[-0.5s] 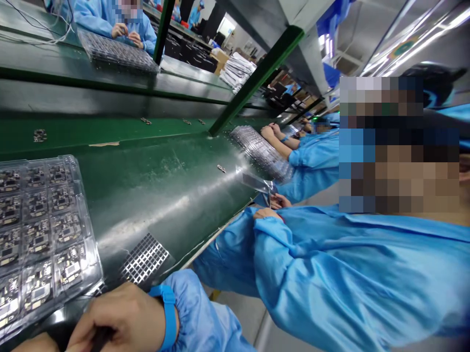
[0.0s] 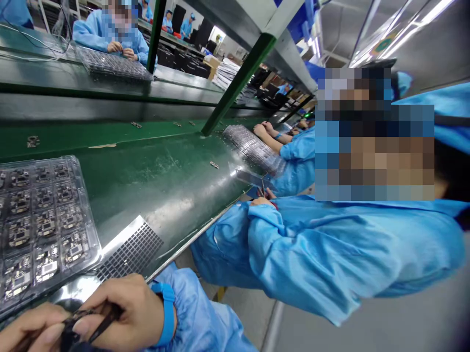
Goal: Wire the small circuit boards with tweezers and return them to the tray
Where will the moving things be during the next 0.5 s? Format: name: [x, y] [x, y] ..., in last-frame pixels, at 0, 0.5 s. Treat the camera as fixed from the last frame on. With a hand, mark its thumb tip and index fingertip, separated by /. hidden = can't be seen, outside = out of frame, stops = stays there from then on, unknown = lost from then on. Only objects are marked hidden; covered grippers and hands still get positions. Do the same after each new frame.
black tweezers: [104, 324] [104, 309]
right hand: outside/[82, 320] [71, 335]/[85, 324]

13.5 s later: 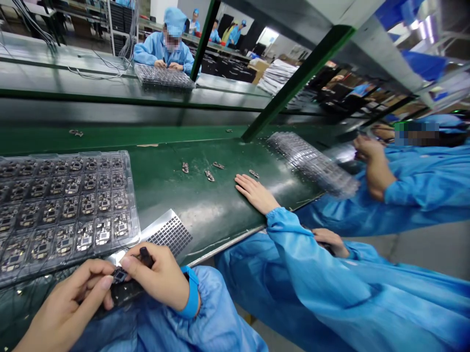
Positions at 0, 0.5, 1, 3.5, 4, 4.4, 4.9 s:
black tweezers: [145, 257] [145, 260] [142, 263] [209, 130] [206, 132] [190, 122] [175, 163]
small circuit board with wire: hidden hidden hidden hidden [203, 133] [182, 122] [94, 264]
right hand: [120, 260]/[119, 267] [121, 266]/[121, 271] [116, 267]/[117, 276] [207, 135]/[211, 132] [204, 132]/[206, 131] [186, 127]/[185, 125] [117, 271]/[88, 276]

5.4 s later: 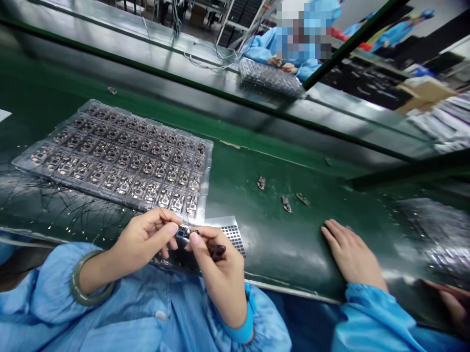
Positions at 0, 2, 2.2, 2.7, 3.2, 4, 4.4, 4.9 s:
black tweezers: [215, 251] [262, 177] [288, 184] [265, 185] [277, 184] [260, 209] [234, 221] [230, 227]
small circuit board with wire: [184, 233] hidden hidden hidden hidden [204, 210] [205, 213] [203, 215]
small circuit board with wire: [261, 183] [261, 183] [261, 183] [260, 181] [258, 178] [214, 206] stops
right hand: [191, 237]/[189, 231] [250, 174]/[246, 181] [273, 181]/[269, 186] [257, 187]/[259, 181] [268, 180]/[269, 172] [235, 202]/[233, 192] [215, 213]/[210, 212] [210, 217]/[206, 218]

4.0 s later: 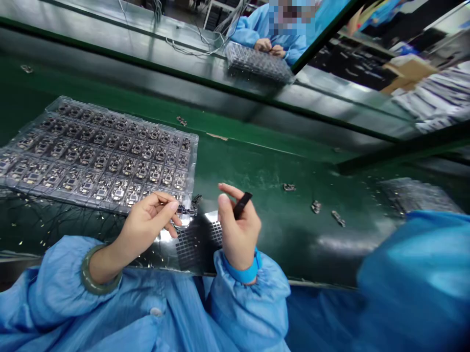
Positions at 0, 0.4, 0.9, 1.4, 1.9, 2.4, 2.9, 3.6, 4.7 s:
black tweezers: [242, 204] [217, 218] [211, 226] [215, 231] [217, 236] [284, 243] [217, 244] [210, 242] [229, 261]
small circuit board with wire: [184, 210] [186, 213] [184, 215] [182, 215] [182, 218] [193, 265] [170, 286] [168, 284] [174, 253]
left hand: [180, 202]/[177, 205] [180, 206]/[176, 207] [178, 208]/[176, 208] [175, 208]/[173, 207] [174, 208]/[173, 210] [183, 247]/[189, 253] [167, 274]/[170, 281] [167, 272]/[171, 279] [170, 240]/[168, 245]
right hand: [216, 199]/[215, 188] [196, 212]/[192, 211] [191, 217]/[187, 218] [191, 219]/[187, 219] [190, 223]/[185, 224] [309, 236]/[273, 230] [193, 238]/[197, 238] [185, 239]/[191, 241] [205, 247]/[212, 243]

